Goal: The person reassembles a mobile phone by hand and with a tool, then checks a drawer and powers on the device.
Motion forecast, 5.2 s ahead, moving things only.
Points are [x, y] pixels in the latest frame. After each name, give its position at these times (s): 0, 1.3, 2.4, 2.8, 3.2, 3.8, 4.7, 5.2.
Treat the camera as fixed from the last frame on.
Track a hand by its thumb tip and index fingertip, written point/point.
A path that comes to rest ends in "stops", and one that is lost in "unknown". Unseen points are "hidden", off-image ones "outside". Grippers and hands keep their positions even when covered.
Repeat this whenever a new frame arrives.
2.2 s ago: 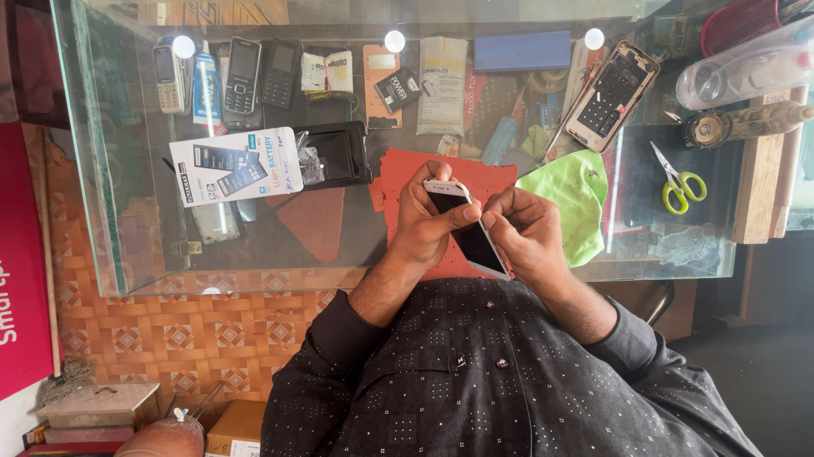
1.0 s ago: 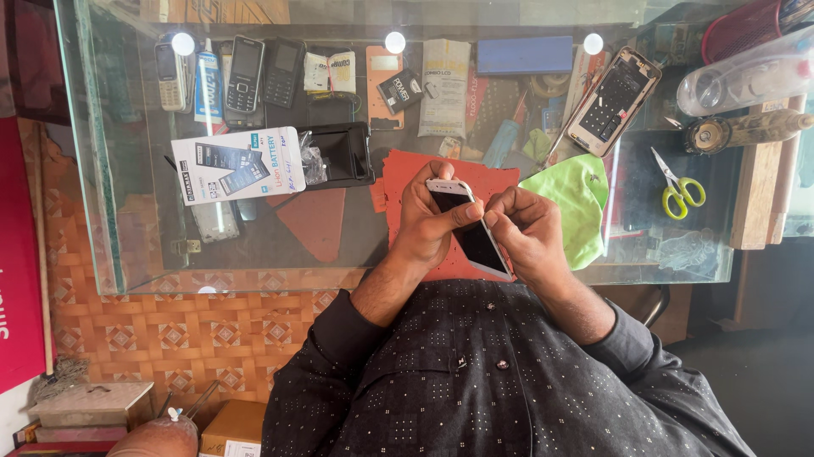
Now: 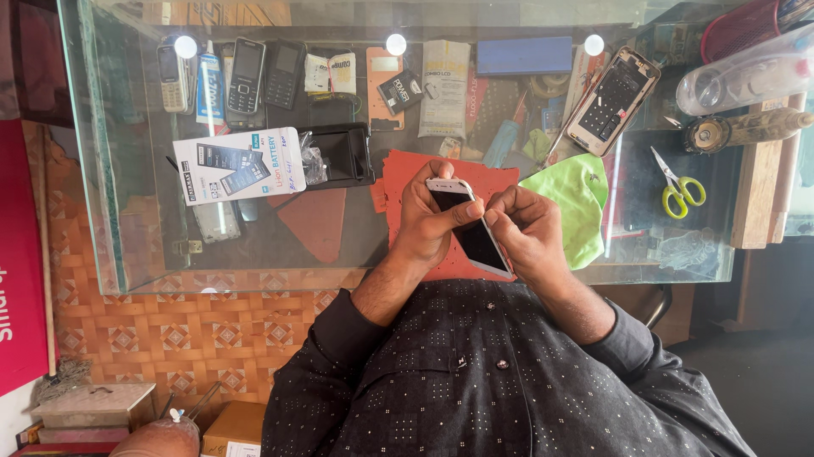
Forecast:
white smartphone with exposed battery: [471, 230] [471, 229] [469, 228] [467, 222] [467, 211] stops
left hand: [476, 206]/[450, 180] [479, 206]/[450, 181] [476, 205]/[449, 180] [473, 199]/[449, 175] [469, 186]/[448, 167] [473, 182]/[451, 162] [476, 180]/[456, 167] [474, 182]/[455, 170]
right hand: [490, 212]/[493, 223] [489, 213]/[494, 224] [488, 211]/[493, 224] [486, 205]/[490, 218] [480, 191]/[484, 203] [483, 189]/[487, 199] stops

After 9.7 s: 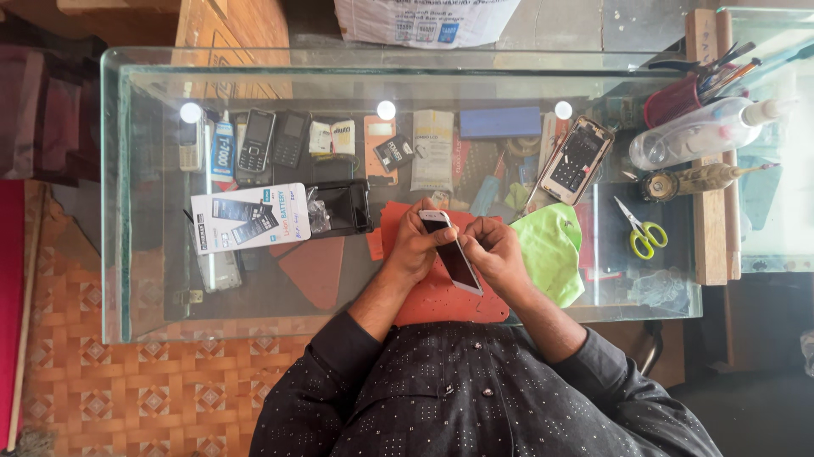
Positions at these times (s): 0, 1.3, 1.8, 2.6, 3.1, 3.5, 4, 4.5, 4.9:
white smartphone with exposed battery: [450, 253] [452, 258] [455, 260] [466, 242] [472, 246] [470, 251] [462, 255] stops
left hand: [453, 231]/[434, 218] [451, 236]/[434, 220] [455, 239]/[436, 221] [467, 240]/[452, 222] [475, 241]/[460, 222] [468, 236]/[456, 216] [467, 235]/[449, 219] stops
right hand: [462, 237]/[468, 245] [460, 243]/[465, 252] [464, 245]/[470, 253] [477, 250]/[483, 254] [483, 251]/[486, 254] [480, 244]/[481, 249] stops

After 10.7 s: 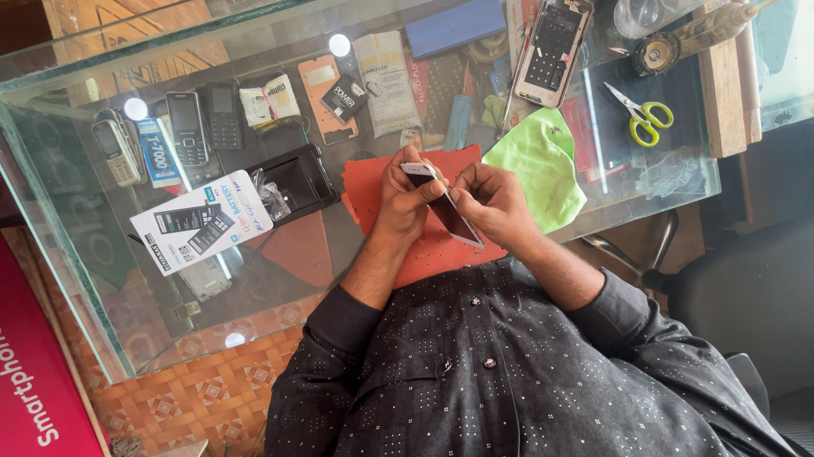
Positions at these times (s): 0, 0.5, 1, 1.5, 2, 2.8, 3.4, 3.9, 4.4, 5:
white smartphone with exposed battery: [443, 206] [443, 206] [442, 206] [442, 208] [441, 207] [443, 200] [424, 202] [359, 207] [503, 161] [572, 109]
left hand: [443, 184]/[419, 168] [442, 184]/[418, 169] [441, 185]/[417, 170] [441, 186]/[416, 171] [440, 184]/[417, 171] [441, 175]/[420, 163] [390, 187]/[394, 168] [357, 215]/[349, 207] [462, 192]/[459, 171] [623, 185]/[621, 170]

